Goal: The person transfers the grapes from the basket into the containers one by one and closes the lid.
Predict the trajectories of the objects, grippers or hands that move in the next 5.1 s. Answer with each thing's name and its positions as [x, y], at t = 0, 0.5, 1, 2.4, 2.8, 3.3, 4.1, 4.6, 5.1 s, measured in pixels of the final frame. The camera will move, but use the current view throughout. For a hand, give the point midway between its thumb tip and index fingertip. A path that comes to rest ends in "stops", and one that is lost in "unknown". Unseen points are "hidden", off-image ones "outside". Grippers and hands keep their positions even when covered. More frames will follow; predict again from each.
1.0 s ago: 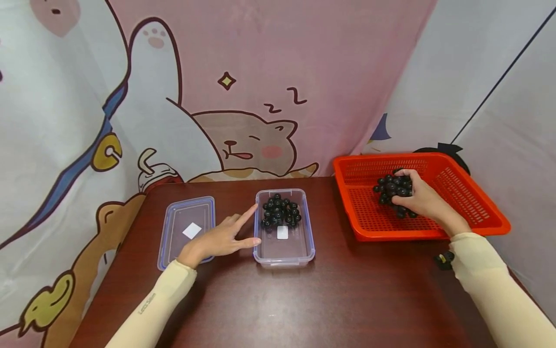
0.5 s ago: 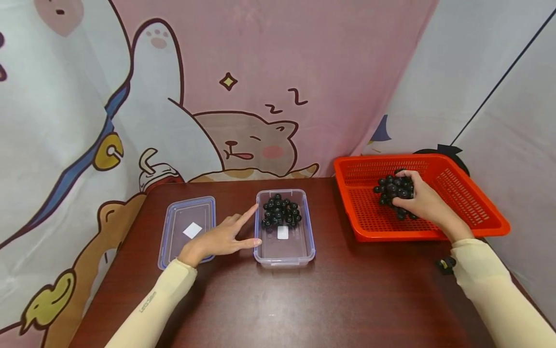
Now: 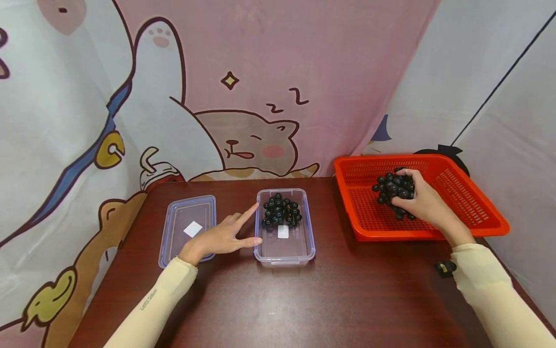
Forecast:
bunch of black grapes: [394, 192] [389, 189] [384, 188] [360, 188] [354, 190] [350, 190] [336, 194] [323, 198] [309, 206]
right hand: [402, 185] [395, 183] [388, 182] [367, 182] [360, 183] [356, 183] [342, 187] [327, 193] [313, 201]

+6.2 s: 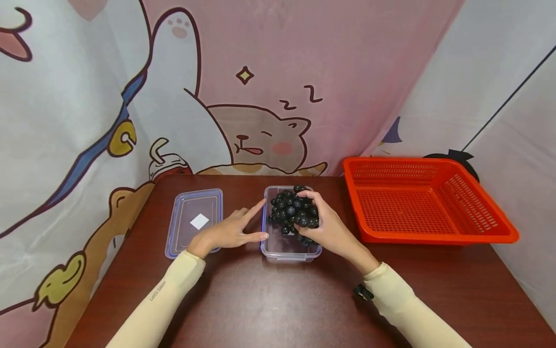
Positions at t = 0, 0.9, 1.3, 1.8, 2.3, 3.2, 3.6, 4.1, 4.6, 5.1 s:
bunch of black grapes: [296, 214] [289, 221] [288, 224] [293, 226] [292, 228] [290, 227] [289, 228] stops
left hand: [272, 218] [272, 218] [272, 218] [272, 219] [272, 218] [272, 219] [271, 218] [271, 219] [269, 218] [253, 218]
right hand: [302, 211] [292, 220] [290, 222] [291, 216] [294, 218] [293, 222] [290, 224] [292, 222] [306, 214] [308, 212]

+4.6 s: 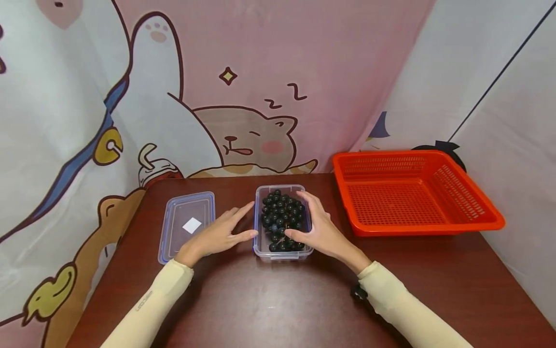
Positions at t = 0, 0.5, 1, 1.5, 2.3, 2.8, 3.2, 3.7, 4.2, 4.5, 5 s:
left hand: [261, 218] [244, 219] [230, 218] [219, 220] [204, 223] [198, 224] [191, 225] [184, 227] [179, 228] stops
right hand: [297, 212] [299, 211] [294, 211] [285, 211] [274, 215] [272, 219] [270, 219] [266, 221] [261, 226] stops

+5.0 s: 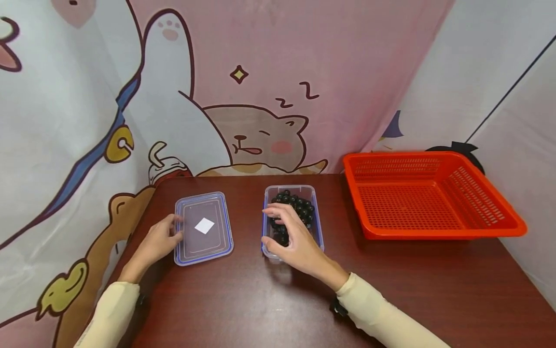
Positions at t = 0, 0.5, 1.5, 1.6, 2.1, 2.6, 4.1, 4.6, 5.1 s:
clear plastic lid with blue rim: [203, 228] [200, 229] [197, 226] [197, 226] [201, 224] [203, 222] [216, 222] [223, 222] [229, 221]
left hand: [188, 228] [183, 222] [180, 217] [180, 216] [184, 212] [185, 209] [200, 209] [207, 209] [213, 208]
right hand: [267, 226] [261, 228] [255, 227] [254, 227] [251, 227] [249, 227] [250, 221] [255, 221] [262, 221]

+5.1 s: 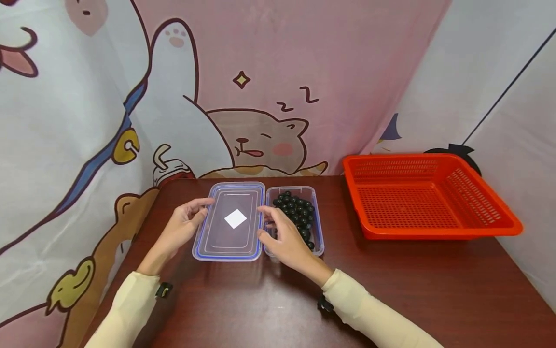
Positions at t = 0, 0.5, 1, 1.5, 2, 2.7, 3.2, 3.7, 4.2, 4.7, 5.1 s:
clear plastic lid with blue rim: [232, 220] [237, 220] [242, 220] [245, 220] [248, 220] [253, 219] [258, 219] [262, 221] [268, 221] [271, 220] [273, 219]
left hand: [216, 208] [221, 208] [226, 208] [229, 207] [232, 207] [237, 207] [242, 208] [247, 209] [251, 212] [254, 211] [255, 211]
right hand: [264, 221] [271, 222] [275, 221] [278, 221] [281, 220] [286, 219] [291, 220] [295, 220] [300, 220] [304, 219] [306, 218]

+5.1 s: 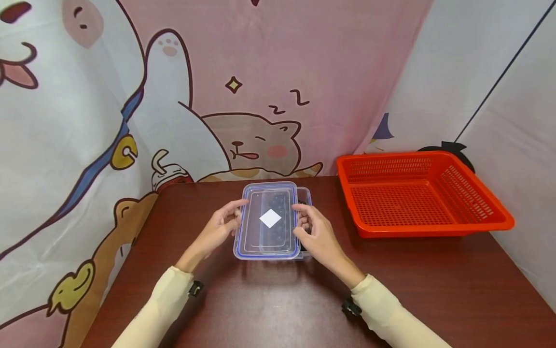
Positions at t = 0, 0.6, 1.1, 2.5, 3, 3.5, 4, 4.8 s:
clear plastic lid with blue rim: [268, 219] [274, 220] [278, 220] [284, 214] [284, 210] [282, 208] [283, 201] [283, 192]
left hand: [251, 212] [256, 213] [259, 213] [260, 205] [264, 210] [263, 208] [262, 202] [261, 194]
right hand: [301, 218] [307, 218] [310, 218] [316, 213] [318, 209] [317, 211] [317, 210] [321, 203]

